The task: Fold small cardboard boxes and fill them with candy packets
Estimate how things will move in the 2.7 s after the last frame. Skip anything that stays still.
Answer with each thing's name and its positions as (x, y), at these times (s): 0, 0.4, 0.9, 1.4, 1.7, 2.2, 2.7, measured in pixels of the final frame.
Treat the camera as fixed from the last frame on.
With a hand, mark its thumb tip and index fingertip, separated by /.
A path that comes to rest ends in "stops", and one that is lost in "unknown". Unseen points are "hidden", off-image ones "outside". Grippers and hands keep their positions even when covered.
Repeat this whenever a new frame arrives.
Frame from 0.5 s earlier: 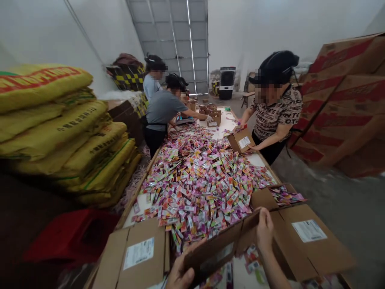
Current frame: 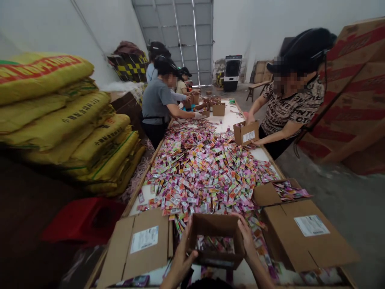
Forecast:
small cardboard box: (215, 239) (216, 256) (216, 253) (215, 252) (219, 252) (221, 256) (206, 248)
left hand: (195, 253)/(191, 224) (201, 265)/(204, 257) (198, 250)/(199, 242) (199, 244)/(199, 228) (204, 253)/(211, 237) (207, 275)/(228, 250) (197, 271)/(206, 243)
right hand: (238, 221)/(231, 218) (232, 244)/(231, 240) (233, 258)/(228, 246) (227, 250)/(233, 243) (230, 250)/(232, 244) (230, 247)/(233, 240) (241, 245)/(243, 242)

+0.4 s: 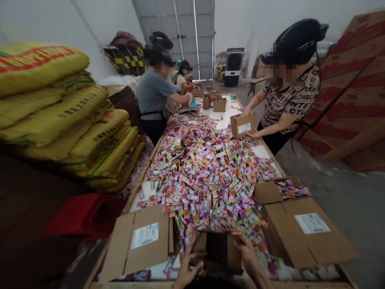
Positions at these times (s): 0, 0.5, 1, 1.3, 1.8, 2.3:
small cardboard box: (217, 253) (217, 251) (216, 249) (220, 249) (222, 253) (206, 245)
left hand: (202, 262)/(204, 253) (198, 247)/(199, 239) (199, 241)/(200, 225) (205, 250)/(211, 235) (207, 271)/(229, 248) (198, 267)/(206, 240)
right hand: (233, 242)/(232, 237) (234, 255)/(228, 244) (228, 247)/(233, 239) (231, 247)/(232, 240) (230, 244)/(234, 237) (241, 243)/(243, 239)

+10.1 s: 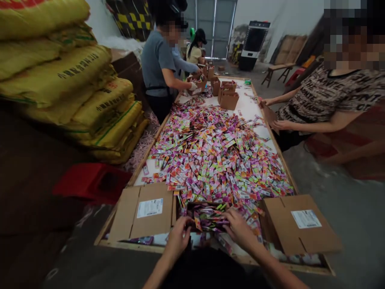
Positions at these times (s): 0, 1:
left hand: (191, 226)/(191, 220) (181, 214)/(180, 211)

